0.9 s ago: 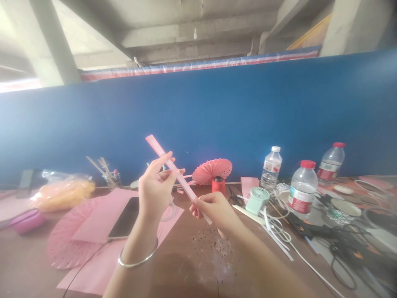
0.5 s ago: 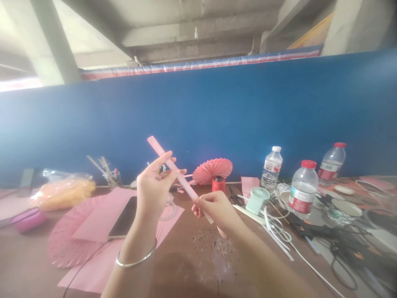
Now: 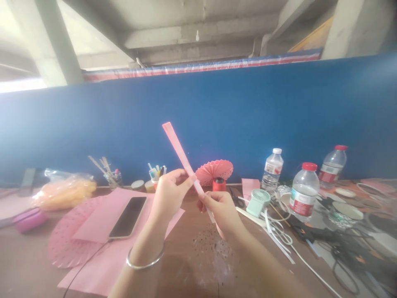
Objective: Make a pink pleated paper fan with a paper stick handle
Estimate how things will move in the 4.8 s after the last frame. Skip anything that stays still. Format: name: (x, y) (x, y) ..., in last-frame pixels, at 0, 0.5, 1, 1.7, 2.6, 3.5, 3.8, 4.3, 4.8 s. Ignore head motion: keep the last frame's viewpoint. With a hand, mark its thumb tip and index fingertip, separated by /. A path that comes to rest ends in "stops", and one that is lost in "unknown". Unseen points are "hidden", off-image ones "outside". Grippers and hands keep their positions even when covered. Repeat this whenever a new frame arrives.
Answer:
folded pink pleated paper strip with stick handle: (193, 177) (191, 177) (187, 172) (181, 168) (182, 178) (188, 195) (204, 183) (195, 185) (217, 232)
left hand: (194, 176)/(194, 176) (197, 182)/(197, 181) (194, 178)/(193, 174) (194, 176)/(191, 172) (185, 173)/(186, 177) (151, 163)/(154, 167) (160, 166)/(165, 165) (187, 177)/(188, 172) (217, 216)/(216, 216)
right hand: (199, 194)/(202, 211) (201, 191)/(197, 204) (201, 193)/(199, 203) (199, 194)/(201, 206) (193, 205)/(190, 220) (224, 217)/(225, 228) (232, 207)/(234, 219) (224, 214)/(226, 227) (214, 193)/(211, 195)

